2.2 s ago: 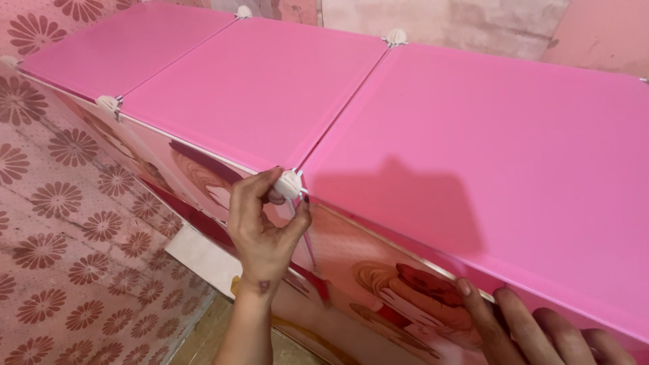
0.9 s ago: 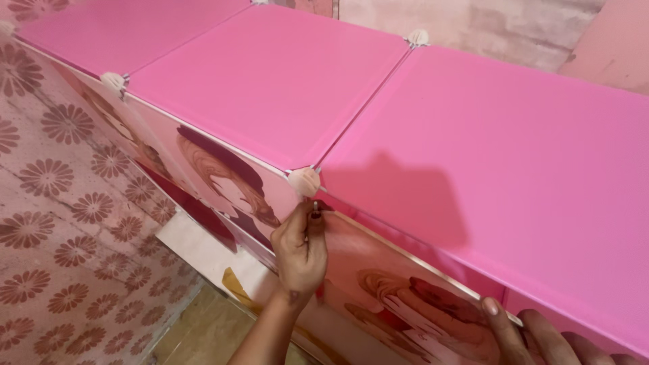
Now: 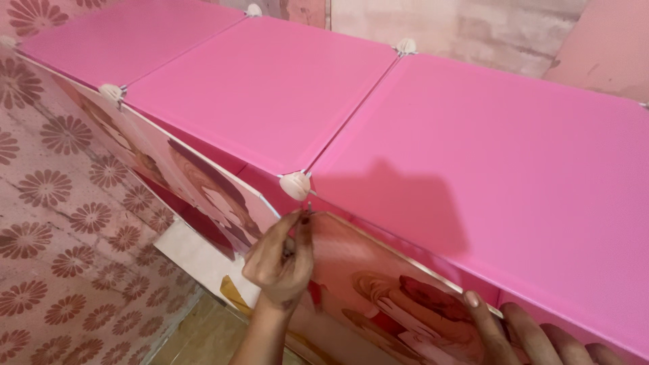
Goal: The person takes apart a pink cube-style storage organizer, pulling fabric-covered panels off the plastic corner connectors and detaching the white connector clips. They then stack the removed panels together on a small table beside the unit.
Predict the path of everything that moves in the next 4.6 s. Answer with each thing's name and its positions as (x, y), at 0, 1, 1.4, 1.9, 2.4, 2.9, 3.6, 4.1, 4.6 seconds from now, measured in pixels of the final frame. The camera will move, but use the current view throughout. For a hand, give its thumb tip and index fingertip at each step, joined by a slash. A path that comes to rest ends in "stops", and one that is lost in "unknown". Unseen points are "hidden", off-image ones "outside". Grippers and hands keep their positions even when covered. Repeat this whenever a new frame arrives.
cartoon door panel of girl with red bow: (401, 309) (410, 306) (413, 310) (431, 323) (429, 312) (424, 309) (424, 301) (406, 293) (407, 287)
left hand: (299, 219)/(293, 207) (312, 203)/(291, 170) (313, 202)/(298, 172) (385, 234)/(391, 229) (453, 268)/(458, 262) (454, 268)/(453, 266) (509, 297)/(521, 299) outside outside
right hand: (505, 328)/(486, 305) (494, 314)/(483, 280) (512, 318)/(499, 290) outside outside outside (523, 361)/outside outside outside

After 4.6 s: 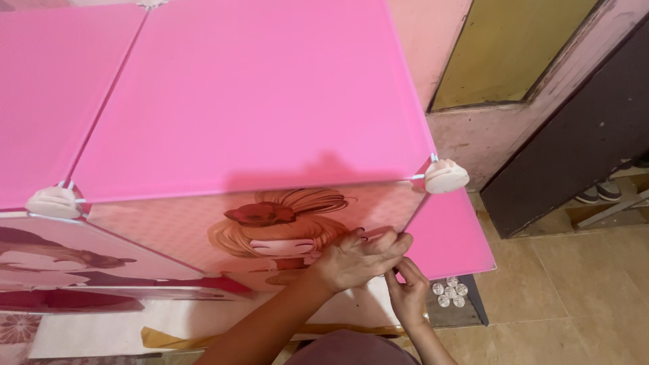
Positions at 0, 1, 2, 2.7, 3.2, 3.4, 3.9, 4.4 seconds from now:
cartoon door panel of girl with red bow: (274, 241) (267, 245) (268, 249) (279, 242) (286, 238) (279, 239) (254, 246) hidden
left hand: (390, 251)/(397, 239) (389, 249)/(397, 231) (395, 252)/(403, 233) (397, 230)/(408, 232) (413, 242)/(419, 226) (410, 239)/(414, 226) (430, 264)/(429, 262) (432, 258)/(430, 250)
right hand: (386, 266)/(390, 262) (378, 274)/(387, 260) (379, 282)/(372, 273) (387, 275)/(392, 258) (384, 271)/(390, 257) (382, 275)/(386, 262) (374, 280)/(371, 268) (416, 277)/(413, 270)

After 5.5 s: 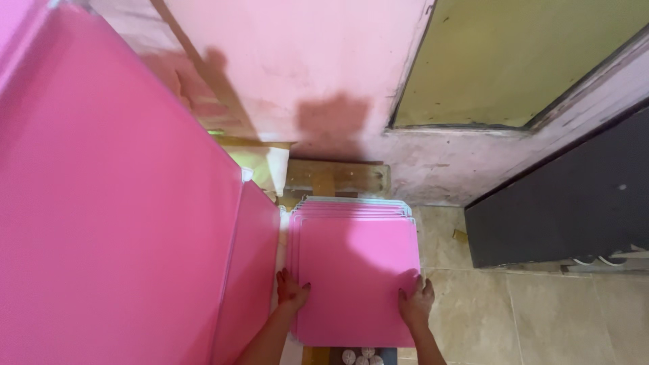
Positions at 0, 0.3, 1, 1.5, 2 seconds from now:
stack of pink panels: (355, 274) (357, 268) (357, 280) (352, 274) (364, 332)
left hand: (311, 282)/(283, 265) (315, 278)/(284, 268) (307, 286)/(300, 279) (298, 301)/(291, 283) (297, 346)/(297, 324)
right hand: (398, 284)/(420, 266) (399, 280)/(422, 272) (413, 277)/(416, 280) (427, 265)/(424, 257) (411, 271)/(417, 259)

